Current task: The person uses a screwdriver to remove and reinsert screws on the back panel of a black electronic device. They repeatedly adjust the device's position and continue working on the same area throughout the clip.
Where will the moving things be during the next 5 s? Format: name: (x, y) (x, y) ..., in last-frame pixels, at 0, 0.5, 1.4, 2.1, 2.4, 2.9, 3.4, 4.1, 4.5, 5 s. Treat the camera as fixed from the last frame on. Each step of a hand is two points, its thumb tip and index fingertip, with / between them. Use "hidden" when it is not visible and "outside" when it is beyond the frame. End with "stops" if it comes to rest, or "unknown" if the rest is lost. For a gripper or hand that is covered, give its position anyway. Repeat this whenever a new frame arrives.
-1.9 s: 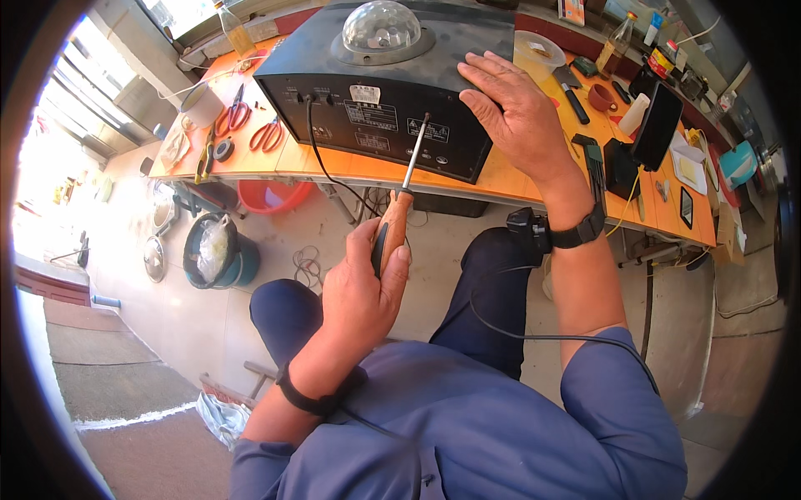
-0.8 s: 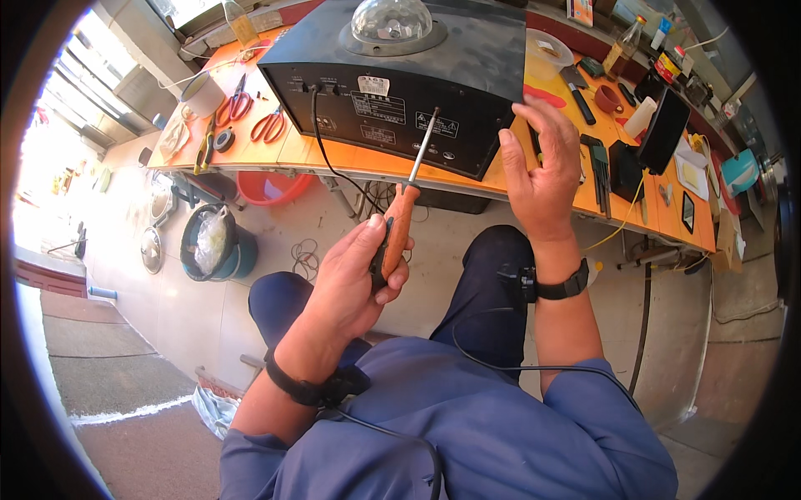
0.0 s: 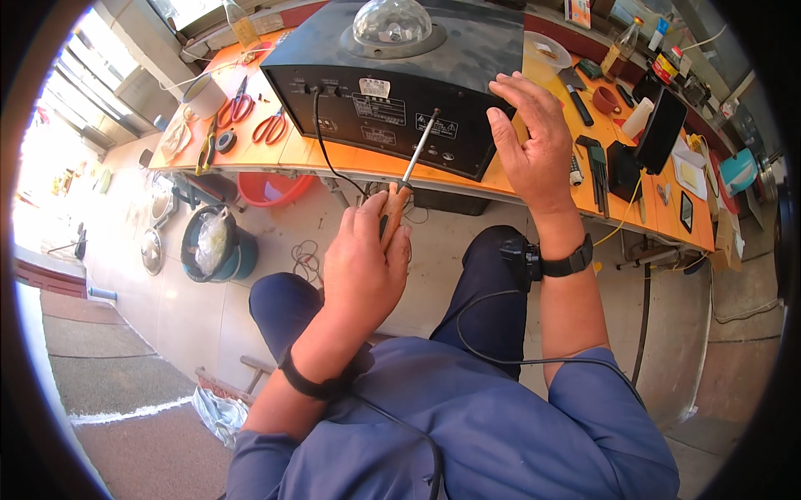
orange-handled screwdriver: (399, 199) (405, 199) (415, 185) (411, 182) (411, 182) (421, 181) stops
left hand: (400, 222)/(384, 191) (414, 218)/(398, 191) (420, 222)/(404, 180) (408, 220)/(408, 173) (408, 220)/(406, 173) (429, 217)/(421, 173) (432, 200)/(408, 180) (435, 196)/(422, 163) (438, 195)/(415, 163) (429, 203)/(408, 175)

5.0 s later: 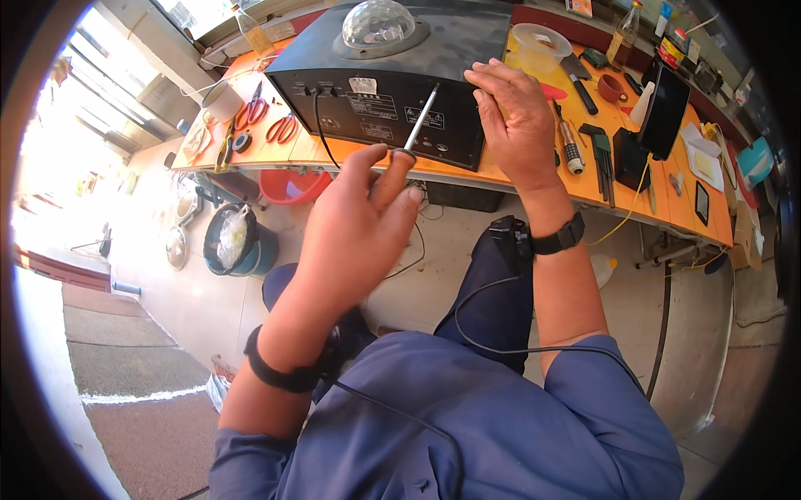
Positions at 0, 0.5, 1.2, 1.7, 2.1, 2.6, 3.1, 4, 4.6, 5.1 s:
orange-handled screwdriver: (399, 166) (394, 166) (406, 170) (402, 163) (406, 164) (415, 165) (412, 156) (447, 171) (444, 175) (452, 168)
small dark screw: (437, 85) (438, 85) (437, 85) (437, 84) (437, 84) (440, 83) (443, 80) (450, 79) stops
left hand: (406, 186)/(390, 162) (406, 168)/(404, 172) (393, 162)/(397, 164) (391, 188)/(387, 180) (412, 210)/(387, 175) (424, 210)/(393, 172) (411, 191)/(394, 176) (315, 141)/(328, 157) (445, 99)/(465, 116) (457, 95)/(473, 105)
right hand: (480, 92)/(471, 77) (480, 92)/(471, 77) (434, 153)/(407, 155) (412, 147)/(383, 150) (416, 148)/(387, 149) (436, 145)/(396, 140) (437, 143)/(394, 135) (467, 152)/(428, 151) (469, 163)/(427, 153) (473, 172)/(418, 169)

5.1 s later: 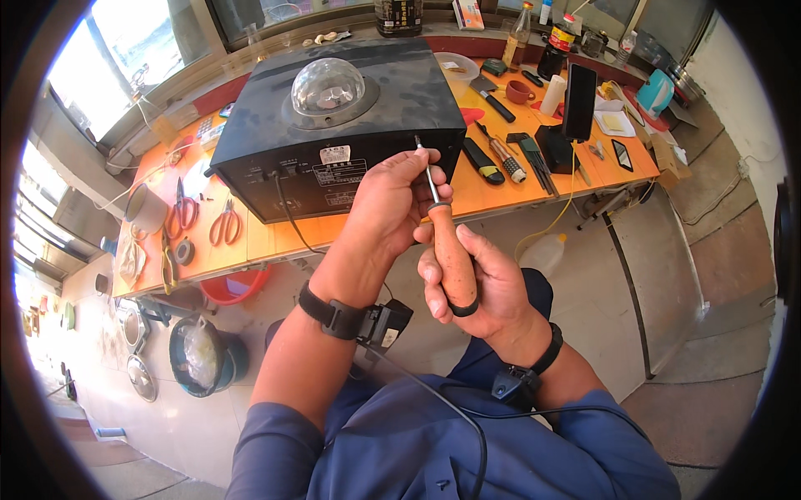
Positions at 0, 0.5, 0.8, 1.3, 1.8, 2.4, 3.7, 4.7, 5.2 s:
left hand: (419, 151)/(434, 156) (422, 150)/(439, 154) (423, 150)/(439, 155) (423, 150)/(439, 155) (427, 152)/(443, 163) (427, 152)/(442, 164) (433, 162)/(439, 179) (432, 159)/(440, 176) (430, 155)/(441, 173)
right hand: (469, 222)/(416, 235) (474, 241)/(431, 231) (460, 251)/(430, 236) (464, 265)/(435, 248) (463, 264)/(434, 248) (469, 253)/(430, 251) (463, 260)/(429, 244) (462, 257)/(432, 250) (487, 247)/(430, 248)

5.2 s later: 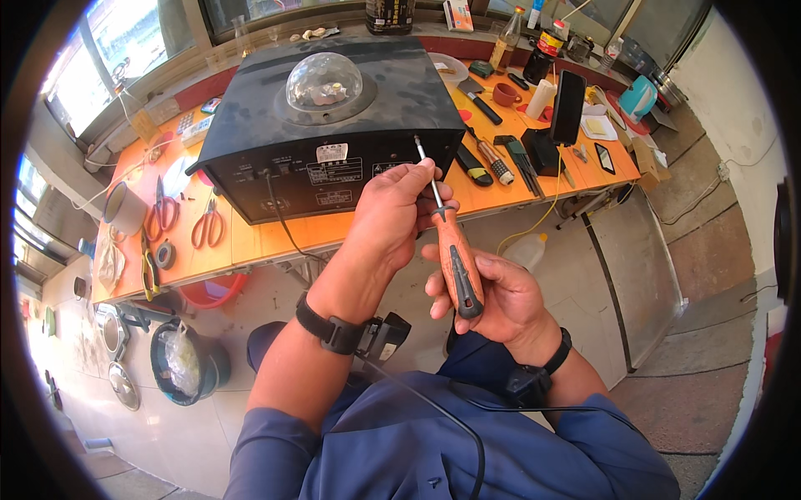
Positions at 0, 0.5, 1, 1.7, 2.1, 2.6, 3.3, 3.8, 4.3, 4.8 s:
orange-handled screwdriver: (446, 224) (437, 225) (444, 222) (435, 226) (440, 225) (440, 226) (443, 226) (438, 227) (465, 228) (499, 227)
left hand: (428, 157)/(438, 175) (430, 156)/(432, 178) (428, 156)/(435, 175) (422, 157)/(434, 172) (421, 156)/(434, 170) (419, 154)/(433, 167) (421, 152)/(432, 165) (418, 150)/(429, 163) (413, 139)/(422, 146) (417, 136)/(424, 145)
right hand: (486, 250)/(427, 250) (472, 253)/(409, 251) (487, 254)/(426, 253) (471, 255)/(420, 256) (472, 257)/(419, 252) (476, 253)/(420, 261) (486, 241)/(424, 264) (482, 243)/(417, 259) (464, 275)/(463, 251) (499, 267)/(495, 246)

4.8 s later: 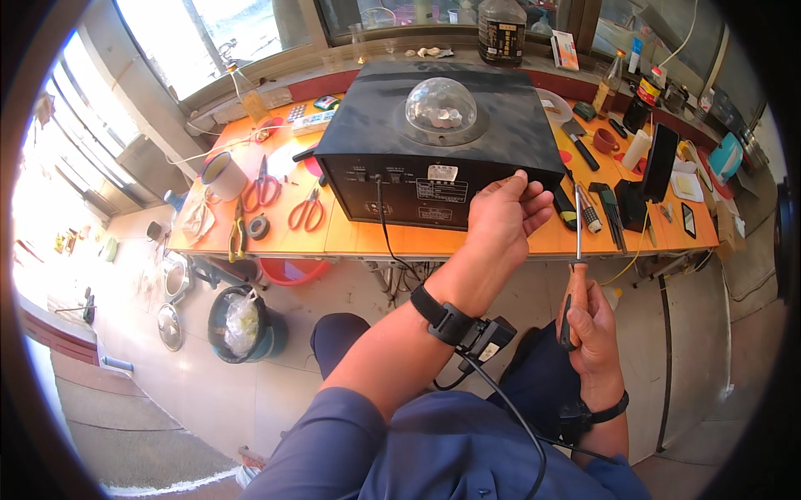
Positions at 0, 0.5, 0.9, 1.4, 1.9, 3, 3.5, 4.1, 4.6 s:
orange-handled screwdriver: (578, 271) (580, 279) (578, 280) (536, 267) (510, 260) stops
left hand: (520, 171)/(525, 181) (516, 172)/(523, 176) (510, 171)/(523, 174) (516, 207)/(527, 215) (511, 203)/(518, 206) (514, 200)/(514, 214) (515, 200)/(514, 215) (513, 194)/(510, 211) (515, 191)/(512, 208)
right hand: (570, 309)/(571, 289) (573, 313)/(572, 293) (569, 316)/(570, 298) (549, 297)/(522, 290) (526, 292)/(485, 280) (527, 289)/(489, 288) (531, 283)/(478, 290) (531, 288)/(481, 284) (535, 284)/(487, 284)

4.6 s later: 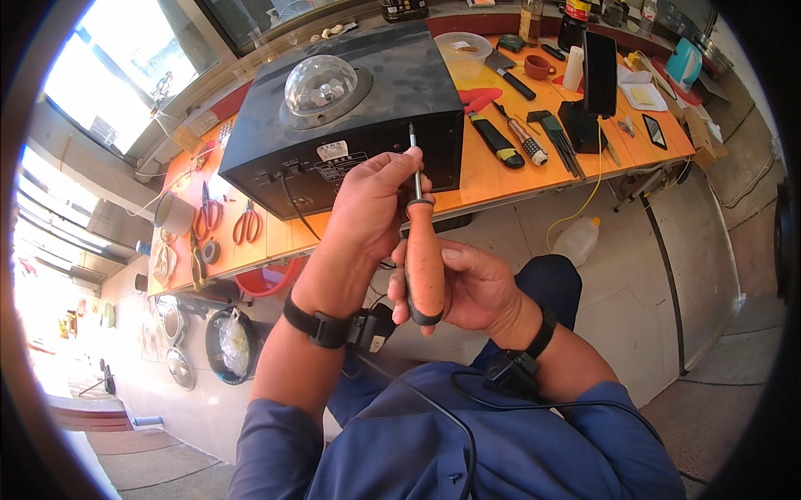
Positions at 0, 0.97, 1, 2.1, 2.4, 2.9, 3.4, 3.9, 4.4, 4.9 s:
orange-handled screwdriver: (421, 217) (427, 218) (427, 219) (498, 217) (504, 217) (508, 220) (504, 218) (507, 216) (508, 216) (471, 247)
small dark screw: (411, 125) (411, 125) (411, 125) (422, 124) (430, 119) (421, 124) (423, 124) (423, 125) (424, 138) (297, 171)
left hand: (414, 146)/(418, 165) (414, 149)/(426, 168) (414, 149)/(425, 168) (414, 124)/(427, 127) (418, 121)/(434, 124) (414, 125)/(433, 126) (414, 125)/(431, 126) (418, 126)/(433, 126) (418, 147)/(432, 151) (241, 239)/(247, 240)
right hand: (453, 242)/(396, 255) (458, 254)/(408, 264) (460, 257)/(409, 264) (502, 249)/(489, 257) (508, 249)/(489, 249) (512, 248)/(492, 248) (509, 249)/(490, 244) (513, 242)/(491, 238) (512, 242)/(493, 240) (472, 288)/(464, 277)

